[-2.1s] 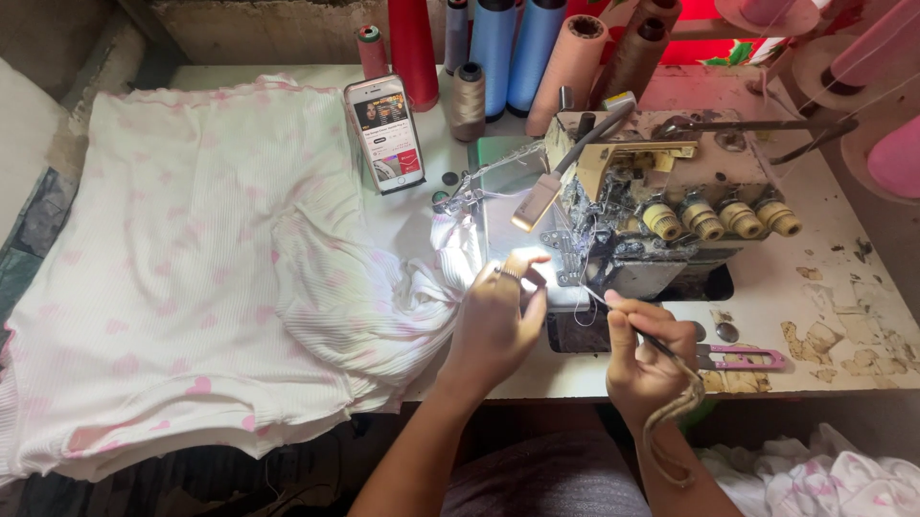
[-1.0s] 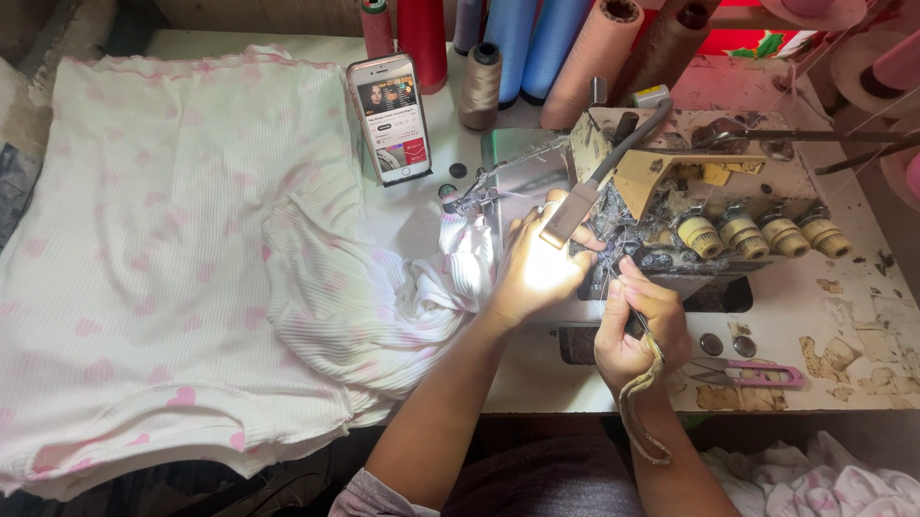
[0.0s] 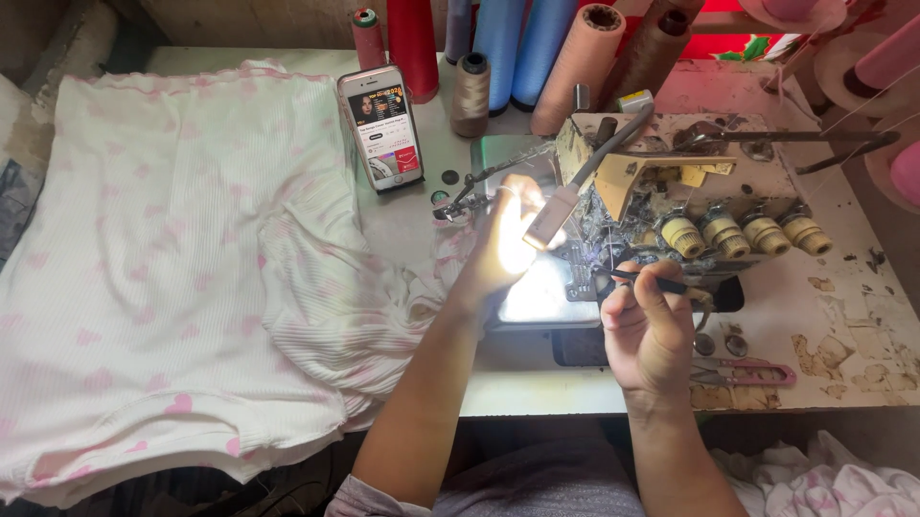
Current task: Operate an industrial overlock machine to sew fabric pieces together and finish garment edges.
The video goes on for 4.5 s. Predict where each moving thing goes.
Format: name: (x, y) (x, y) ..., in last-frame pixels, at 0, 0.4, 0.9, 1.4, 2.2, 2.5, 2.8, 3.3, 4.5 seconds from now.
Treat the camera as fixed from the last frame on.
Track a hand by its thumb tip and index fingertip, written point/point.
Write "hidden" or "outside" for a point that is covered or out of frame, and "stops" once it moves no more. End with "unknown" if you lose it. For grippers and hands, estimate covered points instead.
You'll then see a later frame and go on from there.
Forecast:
black tweezers with cord loop: (654, 283) (684, 316) (801, 317) (796, 336) stops
white ribbed garment with pink hearts: (352, 309) (352, 309) (352, 309) (352, 309) (352, 309) (352, 309) (352, 309) (373, 344) outside
left hand: (537, 207)/(536, 197) (532, 162)/(544, 161) (483, 180)/(473, 179) (577, 244)/(542, 251) (575, 237)/(559, 248) (581, 238)/(555, 247) (586, 232)/(580, 241) (460, 309)/(434, 266) (369, 404)/(325, 432)
right hand: (645, 276)/(651, 274) (670, 301)/(682, 298) (785, 299)/(810, 323) (806, 127)/(827, 148) (603, 96)/(618, 120) (598, 105)/(581, 103) (597, 97)/(593, 113) (663, 374)/(647, 373) (483, 452)/(531, 396)

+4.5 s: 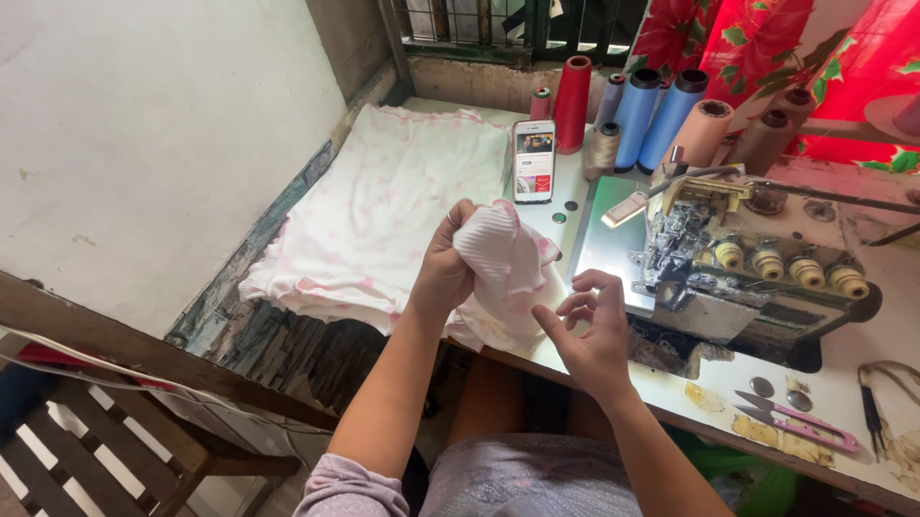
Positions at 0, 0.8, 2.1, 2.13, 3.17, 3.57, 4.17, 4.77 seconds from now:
white ribbed garment with pink hearts: (503, 273) (528, 196) (394, 333) (399, 338) (447, 288) (412, 181) (445, 268) (483, 272)
left hand: (491, 233)/(467, 241) (449, 57)/(456, 71) (455, 254)/(457, 256) (464, 246)/(468, 249) (454, 186)/(443, 184) unknown
right hand: (536, 311)/(575, 288) (577, 272)/(585, 223) (450, 458)/(415, 464) (447, 465)/(419, 472) (484, 208)/(486, 207) (448, 54)/(455, 47) (497, 252)/(513, 238) (559, 301)/(564, 297)

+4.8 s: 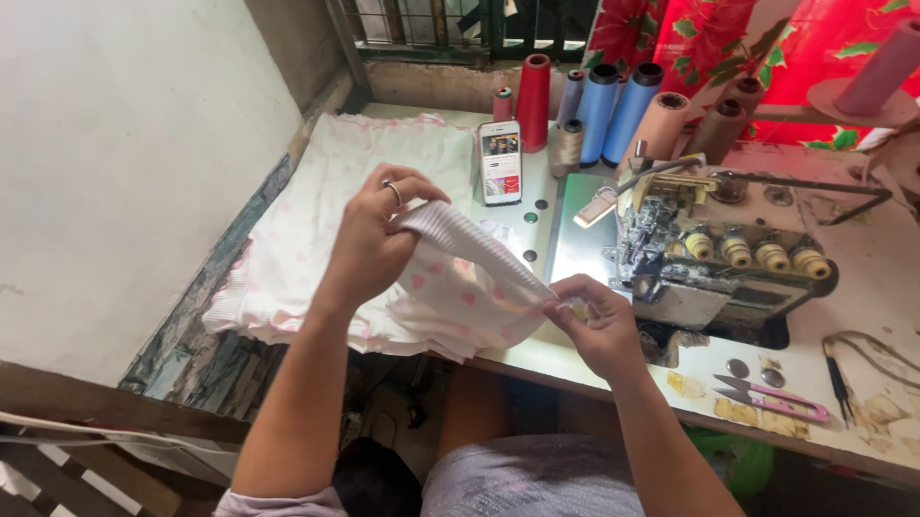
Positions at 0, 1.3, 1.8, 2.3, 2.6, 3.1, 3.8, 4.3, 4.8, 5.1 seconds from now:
white ribbed garment with pink hearts: (463, 287) (499, 293) (502, 294) (503, 294) (504, 291) (513, 281) (517, 281) (514, 274) (510, 274) (507, 269)
left hand: (422, 224)/(444, 210) (608, 271)/(609, 256) (625, 259)/(627, 243) (619, 253)/(624, 235) (620, 240)/(620, 226) (587, 254)/(582, 239) (577, 346)/(593, 285) (633, 287)/(625, 271) (611, 267)/(621, 235) (617, 256)/(611, 226)
right hand: (541, 305)/(545, 301) (631, 304)/(641, 295) (636, 305)/(648, 297) (638, 303)/(648, 298) (641, 293)/(651, 289) (633, 287)/(640, 282) (636, 300)/(637, 299) (638, 327)/(633, 322) (633, 322)/(634, 317) (630, 311)/(632, 306)

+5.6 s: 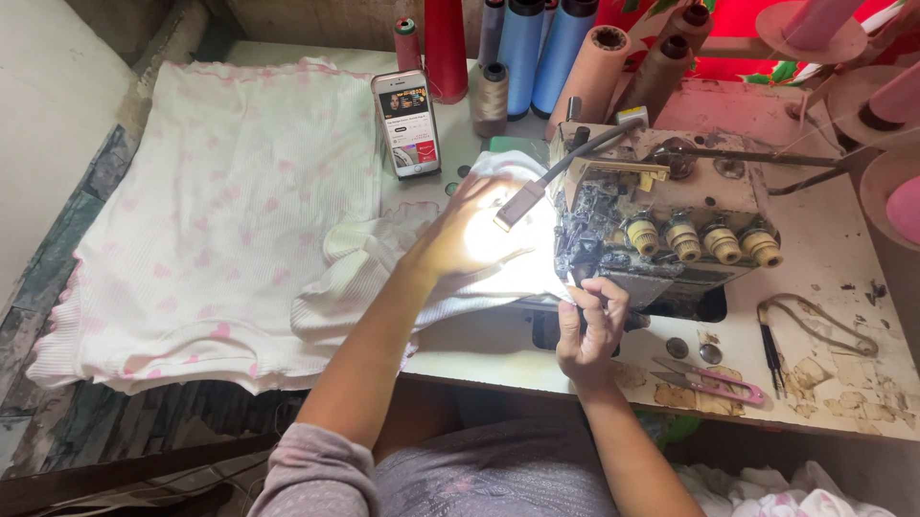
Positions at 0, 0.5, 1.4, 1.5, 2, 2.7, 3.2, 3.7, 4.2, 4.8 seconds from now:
white ribbed garment with pink hearts: (417, 270) (414, 291) (404, 289) (404, 288) (404, 289) (421, 292) (414, 286) (416, 293) (426, 300) (428, 298)
left hand: (534, 241)/(525, 189) (562, 304)/(557, 293) (543, 273)/(542, 247) (543, 265)/(543, 238) (535, 249)/(526, 221) (528, 340)/(539, 339) (514, 306)/(495, 291) (507, 347)/(498, 290) (519, 368)/(509, 367) (509, 354)/(522, 372)
right hand: (568, 301)/(564, 295) (562, 314)/(556, 305) (540, 323)/(531, 319) (543, 321)/(533, 316) (554, 305)/(542, 298) (549, 312)/(563, 288) (553, 313)/(543, 299) (554, 308)/(546, 300) (552, 310)/(550, 305) (543, 314)/(550, 306)

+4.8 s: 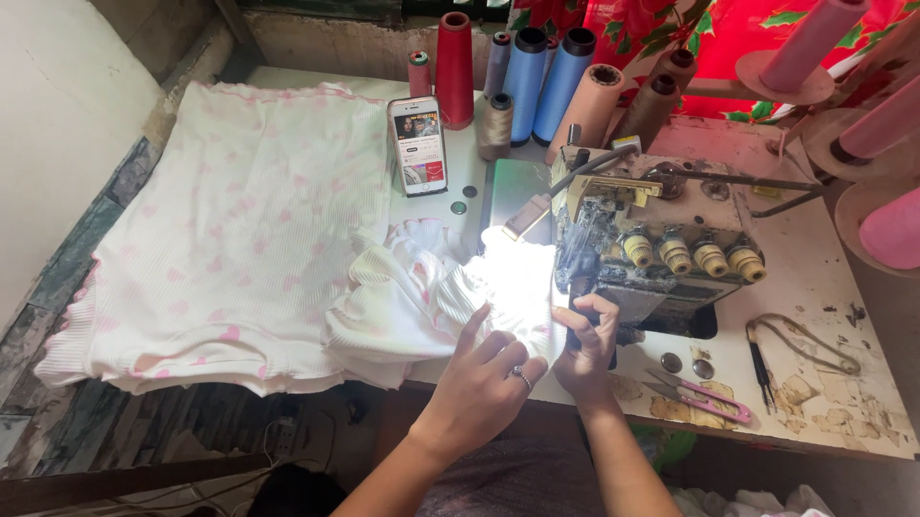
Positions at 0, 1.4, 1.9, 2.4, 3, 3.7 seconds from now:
left hand: (517, 352)/(529, 370) (550, 326)/(543, 305) (523, 335)/(511, 341) (539, 345)/(536, 358) (528, 338)/(539, 286) (516, 330)/(516, 286)
right hand: (545, 323)/(553, 314) (551, 322)/(550, 317) (552, 319)/(554, 307) (556, 323)/(557, 305) (548, 320)/(550, 317) (598, 334)/(583, 340)

